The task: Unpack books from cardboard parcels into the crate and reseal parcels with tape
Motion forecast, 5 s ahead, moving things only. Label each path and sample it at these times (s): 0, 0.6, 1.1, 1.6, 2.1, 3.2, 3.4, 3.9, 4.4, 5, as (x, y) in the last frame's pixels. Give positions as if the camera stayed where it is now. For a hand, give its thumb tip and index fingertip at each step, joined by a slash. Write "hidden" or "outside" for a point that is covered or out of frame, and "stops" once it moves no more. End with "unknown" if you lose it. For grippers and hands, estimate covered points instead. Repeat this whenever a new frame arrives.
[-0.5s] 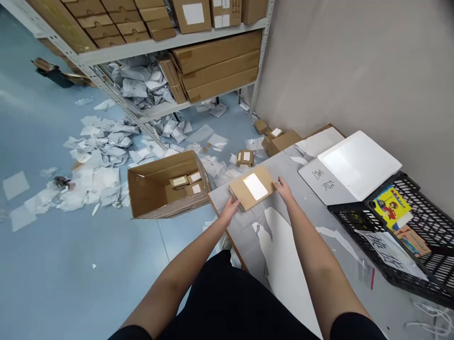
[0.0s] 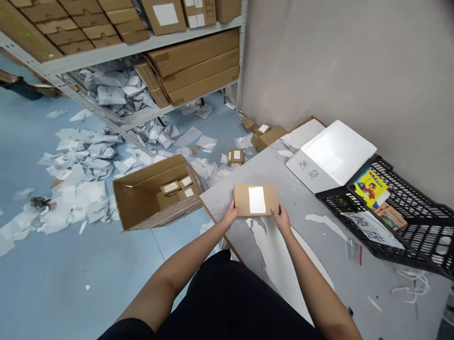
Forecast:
small cardboard parcel with white labels: (256, 200) (306, 266) (314, 281) (324, 280) (328, 288) (316, 287) (324, 288) (322, 280) (316, 283) (327, 299)
left hand: (242, 208)/(239, 196) (286, 255)/(289, 239) (309, 249)/(302, 245) (305, 257)/(298, 247) (318, 252)/(314, 248) unknown
right hand: (272, 209)/(274, 203) (318, 298)/(322, 291) (354, 308)/(341, 294) (353, 321)/(345, 306) (376, 330)/(360, 307) (356, 319)/(343, 300) (370, 326)/(353, 303) (353, 310)/(345, 294) (339, 315)/(342, 301) (361, 333)/(357, 320)

